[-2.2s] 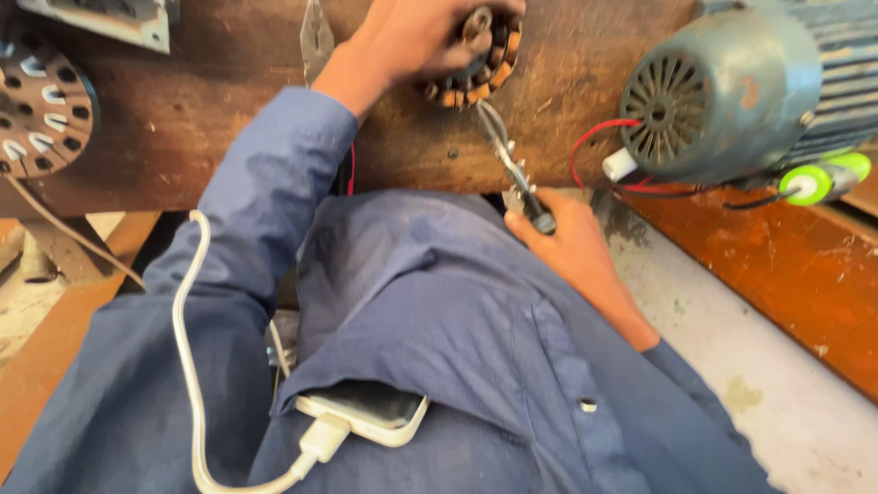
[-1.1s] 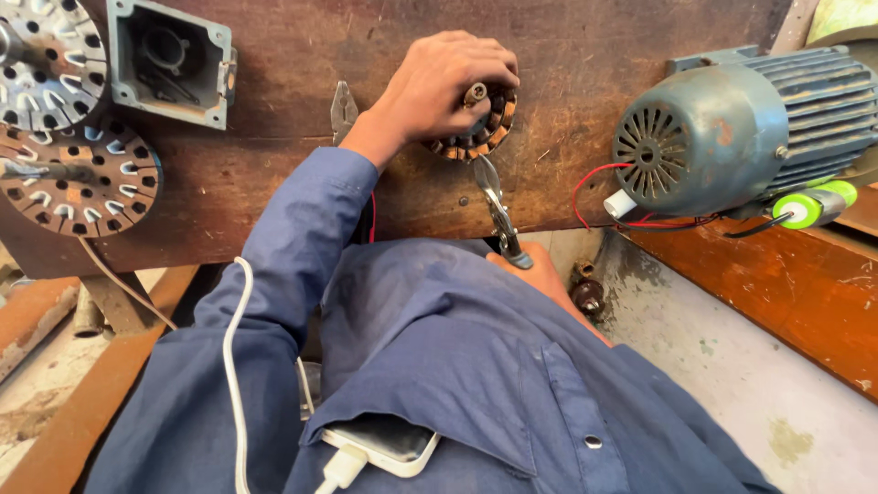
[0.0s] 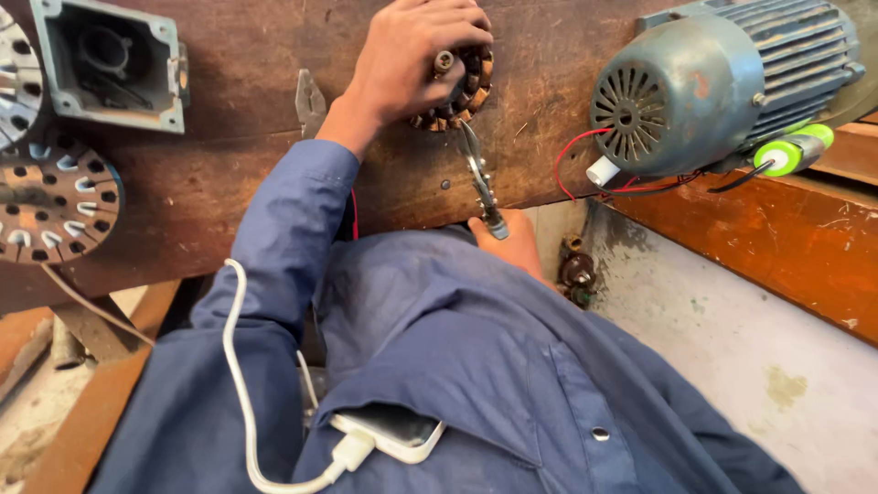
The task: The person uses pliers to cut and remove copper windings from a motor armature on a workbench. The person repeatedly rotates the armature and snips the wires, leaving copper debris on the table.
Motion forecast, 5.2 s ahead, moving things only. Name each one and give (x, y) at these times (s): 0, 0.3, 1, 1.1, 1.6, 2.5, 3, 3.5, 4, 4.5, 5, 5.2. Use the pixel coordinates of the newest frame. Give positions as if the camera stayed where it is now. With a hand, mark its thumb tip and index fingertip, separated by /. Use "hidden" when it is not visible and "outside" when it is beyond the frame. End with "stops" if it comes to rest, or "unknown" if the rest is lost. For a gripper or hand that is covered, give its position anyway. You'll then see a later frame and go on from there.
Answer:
copper-wound motor armature with shaft: (447, 82) (445, 85) (447, 70) (439, 69) (425, 99) (433, 116) (431, 113) (432, 113) (441, 119) (439, 111) (437, 106) (443, 116)
metal snips with dark grey handles: (484, 192) (486, 192) (487, 177) (506, 192) (481, 199) (505, 211) (493, 212) (484, 199) (502, 200) (490, 208) (488, 198) (499, 207)
left hand: (454, 73)/(475, 50) (453, 76)/(487, 45) (468, 54)/(490, 6) (462, 45)/(476, 3) (446, 79)/(459, 52) (450, 108)/(465, 83) (448, 112)/(466, 91) (449, 109)/(469, 87) (455, 117)/(469, 91) (452, 101)/(469, 80) (455, 94)/(467, 70) (454, 111)/(465, 85)
right hand: (472, 220)/(490, 236) (473, 235)/(493, 250) (474, 222)/(494, 238) (485, 229)/(502, 237) (475, 235)/(482, 248) (511, 228)/(515, 260) (494, 239)/(496, 269) (485, 241)/(510, 260) (511, 241)/(525, 246) (484, 239)/(503, 253) (491, 245)/(505, 263) (505, 240)/(507, 260)

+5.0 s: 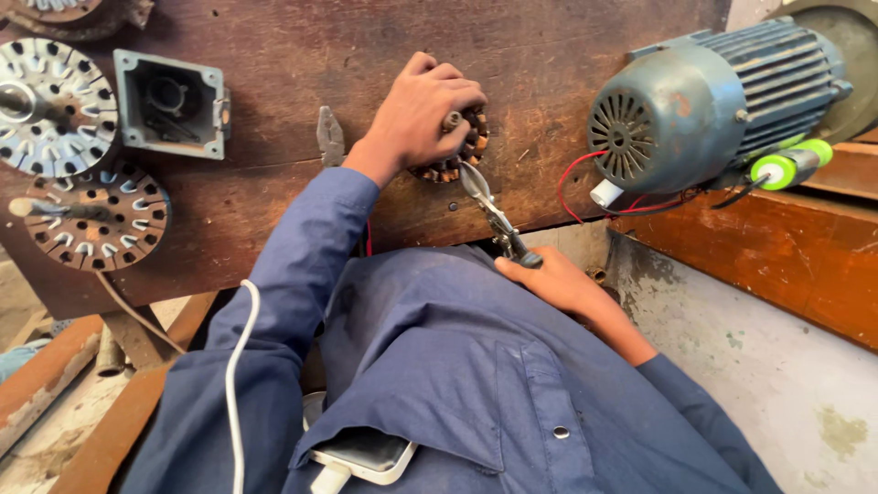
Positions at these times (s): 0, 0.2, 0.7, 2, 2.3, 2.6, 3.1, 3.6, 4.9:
metal snips with dark grey handles: (499, 224) (510, 232) (514, 225) (513, 231) (503, 227) (518, 224) (506, 235) (512, 222) (485, 211)
right hand: (503, 269)/(519, 287) (517, 263)/(520, 285) (510, 247)/(515, 284) (504, 269)/(521, 297) (501, 263)/(530, 273) (503, 263)/(519, 270) (506, 267)/(509, 285) (515, 250)/(547, 267) (488, 252)/(505, 266)

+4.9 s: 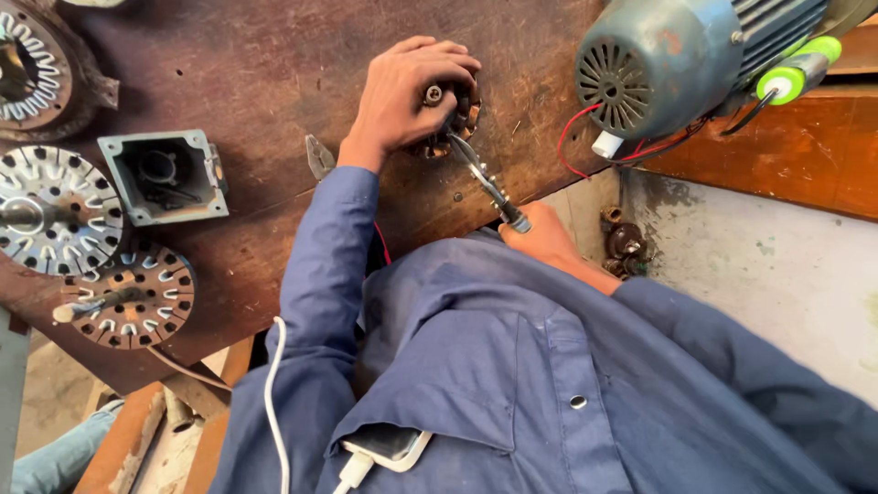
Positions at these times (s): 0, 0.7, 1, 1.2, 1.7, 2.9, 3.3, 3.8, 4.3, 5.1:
copper-wound motor armature with shaft: (439, 113) (438, 115) (438, 110) (434, 98) (443, 153) (438, 158) (439, 159) (447, 167) stops
metal snips with dark grey handles: (490, 187) (513, 167) (493, 182) (489, 168) (517, 182) (499, 221) (510, 219) (524, 209) (521, 215) (527, 199)
left hand: (447, 98)/(461, 83) (450, 98)/(462, 85) (446, 89)/(457, 74) (446, 85)/(457, 67) (458, 140)/(463, 134) (454, 157)/(462, 127) (459, 186)/(461, 122) (459, 201)/(472, 137) (447, 188)/(478, 139) (451, 192)/(478, 139)
right hand: (502, 227)/(522, 236) (527, 213)/(570, 216) (492, 215)/(511, 217) (484, 221)/(516, 230) (530, 227)/(571, 224) (512, 262)/(525, 249) (516, 260)/(531, 241) (541, 247)/(555, 227) (543, 246)/(563, 237) (551, 232)/(580, 206)

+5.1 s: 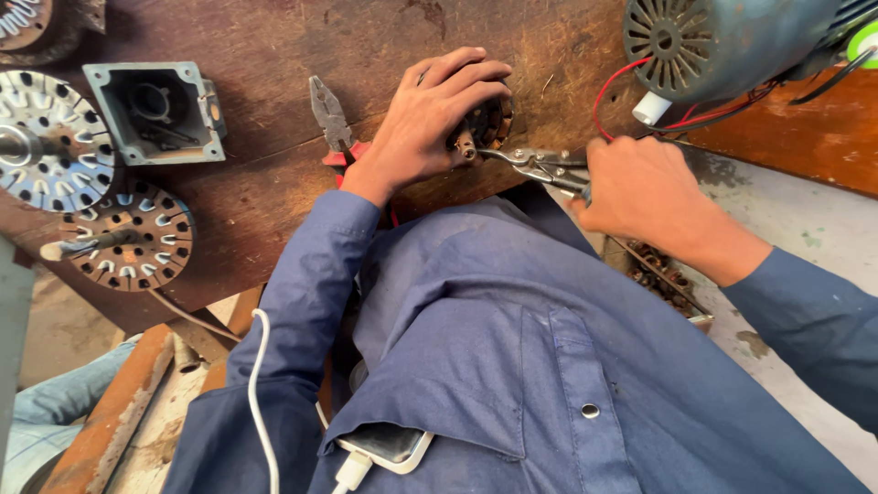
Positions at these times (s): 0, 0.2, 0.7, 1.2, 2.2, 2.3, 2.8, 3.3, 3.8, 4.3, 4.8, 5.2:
copper-wound motor armature with shaft: (471, 122) (474, 124) (473, 128) (474, 128) (475, 125) (473, 121) (469, 116) (463, 113) (470, 112) (456, 106) (460, 116) (462, 113)
metal snips with dark grey handles: (551, 167) (542, 180) (529, 201) (540, 189) (523, 200) (521, 196) (529, 183) (526, 178) (534, 181) stops
left hand: (469, 153)/(504, 95) (470, 152)/(506, 94) (465, 160)/(504, 97) (458, 149)/(503, 94) (458, 154)/(506, 101) (459, 149)/(505, 97) (464, 153)/(502, 91) (475, 163)/(493, 78) (503, 114)/(503, 79) (482, 80)/(486, 58) (477, 104)/(496, 79) (479, 101)/(497, 76)
right hand: (573, 206)/(609, 180) (560, 225)/(566, 186) (532, 237)/(529, 227) (555, 232)/(595, 220) (512, 219)/(535, 186) (515, 221)/(536, 189) (541, 226)/(549, 219) (524, 223)/(545, 212) (533, 220)/(553, 219) (553, 207)/(551, 210) (535, 229)/(531, 227) (544, 236)/(544, 197)

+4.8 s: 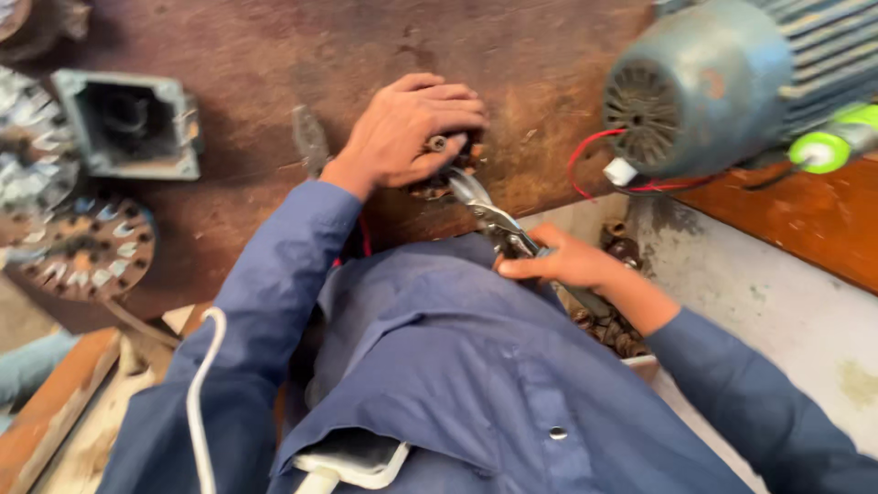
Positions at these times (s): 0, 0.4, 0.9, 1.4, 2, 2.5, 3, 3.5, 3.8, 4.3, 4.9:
metal snips with dark grey handles: (502, 226) (508, 222) (540, 202) (521, 222) (502, 226) (504, 221) (501, 227) (522, 221) (527, 219) (519, 219) (534, 217)
left hand: (459, 143)/(479, 122) (462, 140)/(481, 119) (470, 140)/(490, 118) (469, 158)/(491, 130) (454, 161)/(486, 134) (455, 156)/(486, 129) (452, 150)/(482, 120) (459, 149)/(484, 121) stops
right hand: (504, 267)/(502, 263) (513, 273)/(517, 235) (558, 255)/(548, 247) (535, 265)/(542, 266) (500, 262)/(515, 262) (506, 261)/(518, 265) (500, 263)/(510, 261) (535, 270)/(564, 272) (537, 261)/(572, 267) (519, 267)/(542, 270) (524, 250)/(550, 279)

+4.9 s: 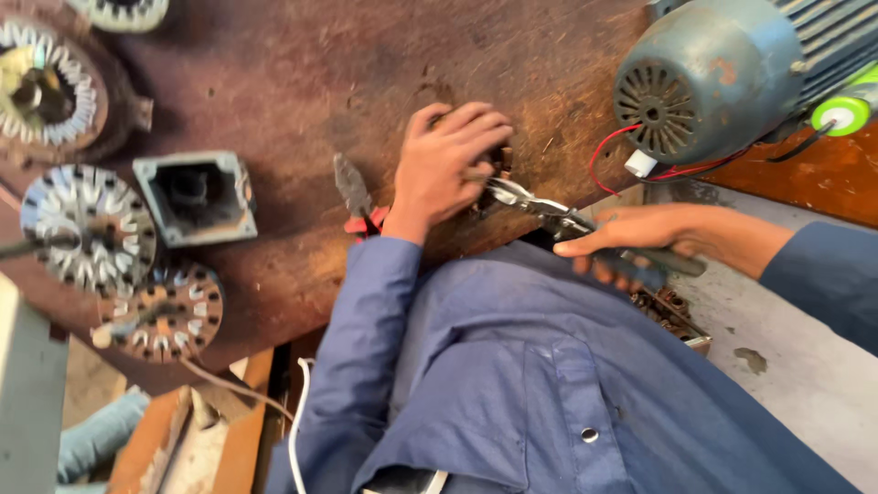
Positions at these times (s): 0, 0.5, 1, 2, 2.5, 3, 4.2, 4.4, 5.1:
copper-wound motor armature with shaft: (472, 173) (466, 166) (466, 153) (453, 157) (452, 154) (455, 154) (467, 159) (467, 163) (475, 161)
metal snips with dark grey handles: (562, 220) (527, 224) (545, 195) (530, 210) (525, 218) (525, 210) (534, 220) (532, 221) (574, 236)
left hand: (481, 164)/(502, 127) (475, 161)/(498, 128) (477, 159)/(495, 118) (461, 154)/(480, 111) (461, 141)/(486, 113) (466, 152)/(492, 123) (475, 159)/(502, 128) (477, 166)/(504, 134) (481, 167)/(505, 126)
right hand: (559, 253)/(589, 277) (529, 259)/(547, 251) (558, 226)/(601, 204) (539, 248)/(556, 229) (529, 253)/(526, 268) (531, 247)/(557, 252) (545, 270)/(570, 271) (542, 264)/(561, 261) (584, 265)/(595, 251)

